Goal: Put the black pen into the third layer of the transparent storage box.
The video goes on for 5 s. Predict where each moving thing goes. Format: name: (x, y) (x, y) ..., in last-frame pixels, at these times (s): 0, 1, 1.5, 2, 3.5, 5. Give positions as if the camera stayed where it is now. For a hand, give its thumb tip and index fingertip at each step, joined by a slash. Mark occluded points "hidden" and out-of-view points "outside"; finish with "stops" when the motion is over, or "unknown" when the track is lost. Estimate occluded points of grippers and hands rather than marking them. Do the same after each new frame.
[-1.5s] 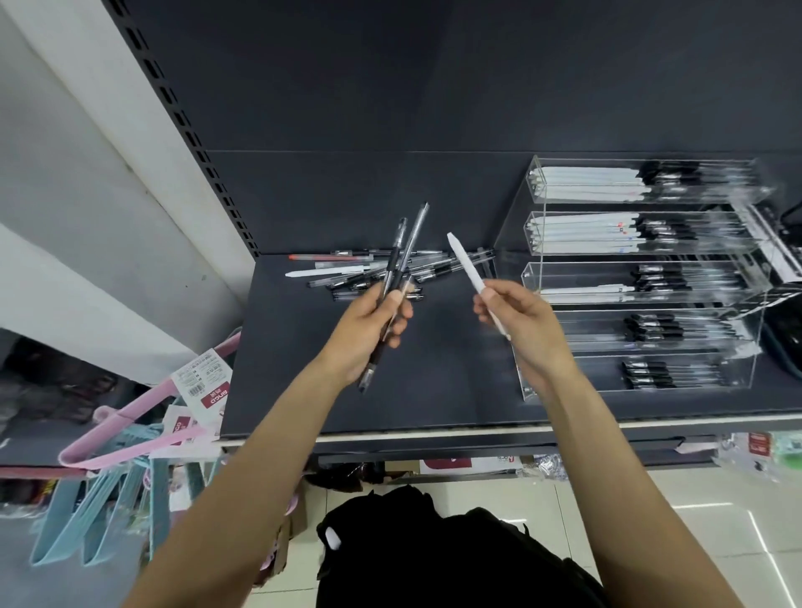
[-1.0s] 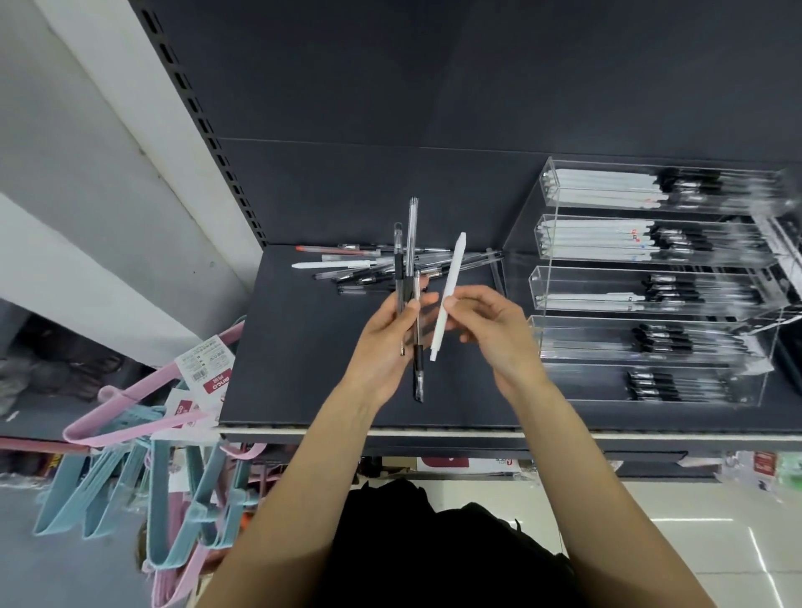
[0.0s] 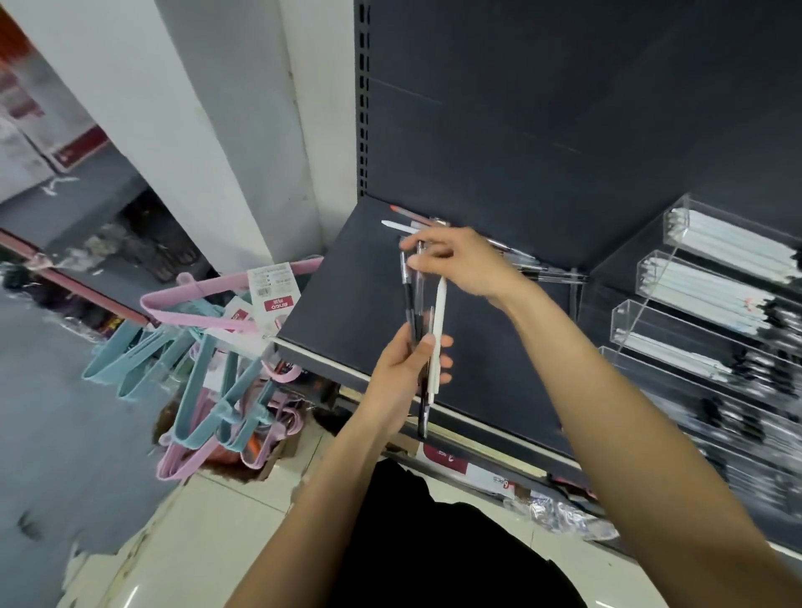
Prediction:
white pen: (437, 332) (393, 310) (384, 318) (387, 333) (414, 364) (680, 473)
black-grip clear pen: (422, 336) (396, 327) (382, 330) (438, 293) (427, 345) (697, 453)
black-grip clear pen: (409, 301) (364, 305) (354, 311) (361, 320) (447, 272) (686, 454)
black-grip clear pen: (419, 295) (399, 294) (381, 309) (386, 321) (420, 346) (681, 459)
left hand: (431, 333)/(442, 323) (392, 308)/(396, 288) (388, 309)/(383, 292) (388, 321)/(389, 310) (424, 352)/(439, 348) (698, 458)/(712, 450)
right hand: (409, 265)/(401, 250) (435, 315)/(444, 320) (412, 358)/(429, 335) (456, 322)/(453, 322) (438, 231)/(433, 236) (738, 482)/(741, 464)

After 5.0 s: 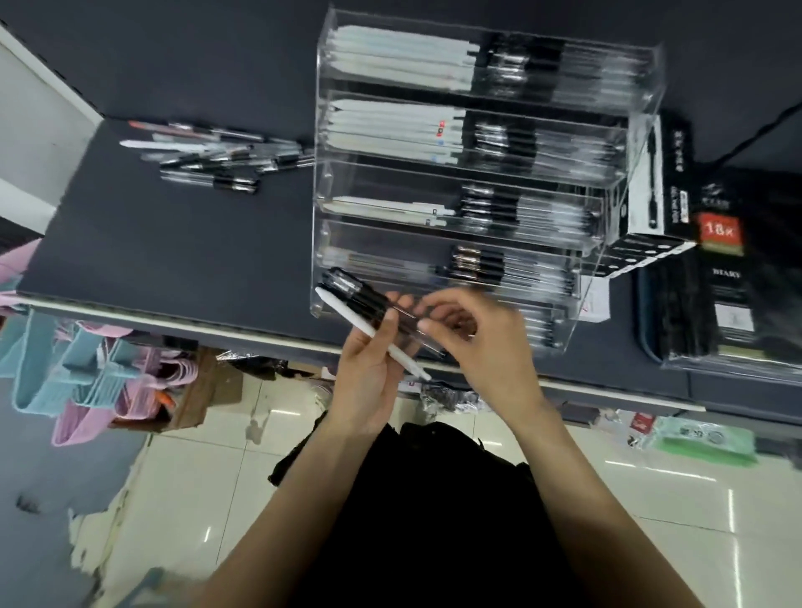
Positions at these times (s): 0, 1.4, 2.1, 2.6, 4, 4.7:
white pen: (372, 332) (392, 365) (376, 365) (380, 361) (392, 279) (386, 200)
black-grip clear pen: (386, 308) (494, 319) (489, 318) (489, 318) hidden hidden
black-grip clear pen: (378, 312) (408, 353) (492, 325) (489, 326) hidden hidden
black-grip clear pen: (373, 318) (397, 351) (383, 357) (376, 349) hidden hidden
left hand: (394, 313)/(407, 301) (408, 341)/(414, 318) (379, 337)/(394, 329) (376, 329)/(402, 326) (394, 262)/(392, 258) (360, 211)/(359, 190)
right hand: (416, 328)/(422, 309) (560, 343)/(539, 333) (518, 321)/(517, 321) (507, 336)/(507, 331) (431, 300)/(427, 287) (429, 193)/(409, 194)

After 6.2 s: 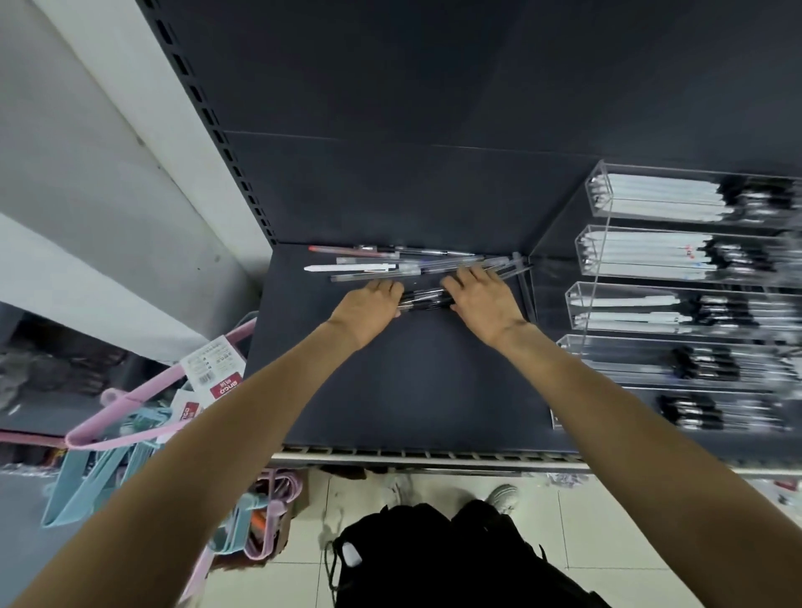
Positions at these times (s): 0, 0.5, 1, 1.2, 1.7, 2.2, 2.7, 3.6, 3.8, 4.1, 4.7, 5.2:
bunch of black pens: (407, 300) (391, 313) (389, 302) (393, 316) (361, 372) (338, 415) (331, 415) (318, 408) (335, 412) (356, 423) (299, 404) (347, 372)
black-grip clear pen: hidden (445, 303) (455, 282) (442, 304) (375, 369) hidden hidden hidden hidden hidden hidden hidden
black-grip clear pen: hidden hidden (391, 281) (393, 297) (349, 360) (324, 404) (335, 331) (324, 404) hidden hidden hidden hidden
black-grip clear pen: hidden hidden hidden hidden hidden hidden hidden hidden hidden hidden (297, 370) (363, 361)
left hand: (396, 301)/(392, 282) (361, 323)/(361, 313) (399, 314)/(415, 302) (403, 323)/(417, 310) (378, 382)/(385, 366) (352, 427)/(357, 407) (346, 421)/(348, 403) (335, 408)/(329, 383) (350, 423)/(342, 394) (368, 440)/(367, 413) (320, 408)/(313, 387) (375, 375)/(374, 356)
right hand: (455, 299)/(449, 278) (469, 301)/(467, 296) (446, 312)/(447, 296) (433, 332)/(437, 311) (385, 381)/(379, 368) (294, 357)/(305, 356) (377, 309)/(373, 308) (359, 436)/(354, 425) (355, 398)/(341, 387) (325, 392)/(323, 378) (352, 401)/(356, 398) (405, 404)/(401, 392)

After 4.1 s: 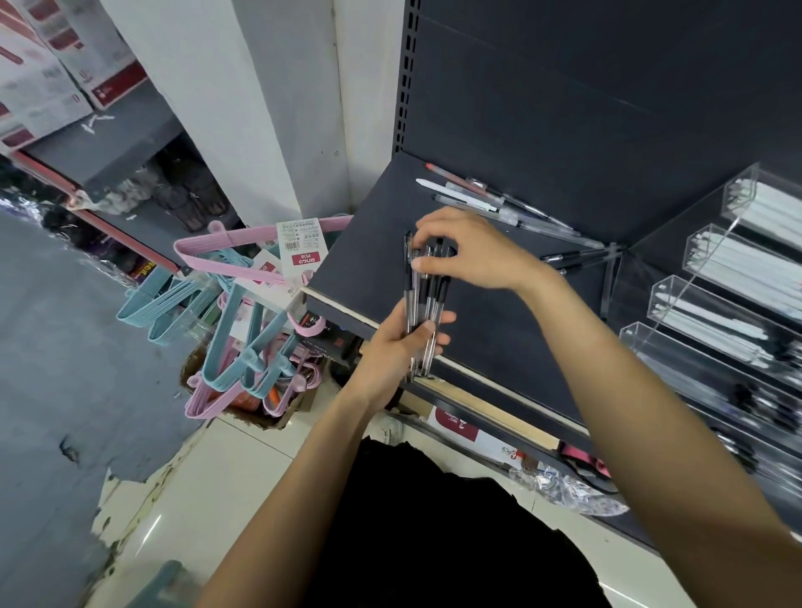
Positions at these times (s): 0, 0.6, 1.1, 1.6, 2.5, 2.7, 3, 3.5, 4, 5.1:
bunch of black pens: (422, 307) (381, 271) (434, 262) (611, 335) (690, 467) (662, 469) (637, 464) (612, 444) (605, 439) (594, 427)
black-grip clear pen: hidden (403, 232) (454, 254) (623, 335) (745, 435) (710, 431) (661, 428) (675, 429) stops
black-grip clear pen: hidden hidden hidden hidden hidden hidden hidden hidden (681, 413) (653, 415)
left hand: (430, 320)/(439, 298) (400, 279)/(401, 260) (457, 272)/(463, 256) (626, 366)/(641, 348) (715, 472)/(725, 474) (683, 473)/(702, 472) (668, 476)/(677, 461) (631, 447)/(647, 429) (634, 445)/(641, 421) (620, 430)/(629, 412)
right hand: (413, 264)/(414, 256) (434, 279)/(440, 276) (473, 304)/(476, 291) (619, 394)/(620, 380) (796, 473)/(776, 468) (753, 447)/(740, 440) (697, 428)/(681, 422) (696, 422)/(676, 407) (725, 444)/(715, 436) (674, 416)/(653, 406)

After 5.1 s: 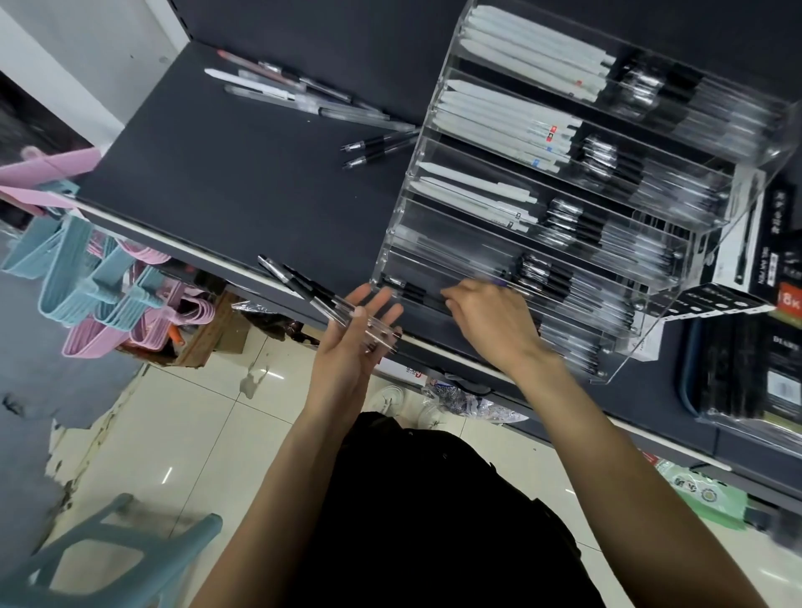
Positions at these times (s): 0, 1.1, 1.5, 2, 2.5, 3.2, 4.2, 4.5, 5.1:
bunch of black pens: (331, 305) (334, 305) (362, 299) hidden hidden hidden hidden hidden hidden
black-grip clear pen: hidden (344, 307) (376, 301) (437, 287) stops
black-capped clear pen: hidden (320, 299) (351, 298) (328, 298) (347, 300) (554, 302) (568, 334) (567, 336) (572, 340)
left hand: (361, 307)/(374, 288) (346, 304)/(365, 287) (371, 299)/(394, 275) (343, 304)/(370, 297) (350, 306)/(372, 292) (500, 318)/(506, 301) (500, 331)/(490, 314) stops
right hand: (448, 295)/(440, 289) (488, 304)/(472, 295) (395, 336)/(393, 322) (480, 310)/(474, 304) (483, 327)/(463, 314) (560, 339)/(561, 329) (602, 358)/(575, 343) (600, 352)/(562, 332) (588, 360)/(558, 324)

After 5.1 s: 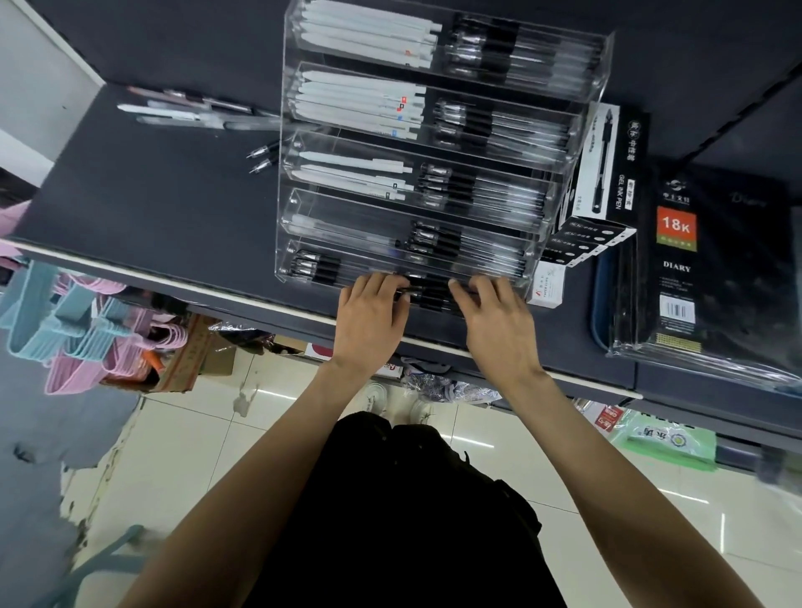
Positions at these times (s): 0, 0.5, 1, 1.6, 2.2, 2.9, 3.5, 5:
bunch of black and frosted pens: hidden hidden hidden (261, 135) (238, 132) (245, 165) (101, 135) (7, 216)
black-grip clear pen: hidden hidden hidden hidden hidden hidden (122, 148) (12, 134)
left hand: (404, 295)/(400, 289) (411, 302)/(406, 265) (253, 271)/(267, 265) (109, 151)/(114, 126) (240, 144)/(243, 107) (247, 158)/(262, 156) (148, 163)/(166, 158) (61, 216)/(67, 197)
right hand: (490, 313)/(462, 284) (466, 315)/(467, 292) (349, 313)/(333, 294) (266, 182)/(250, 146) (268, 163)/(265, 120) (272, 168)/(281, 160) (171, 139)/(197, 130) (75, 141)/(74, 135)

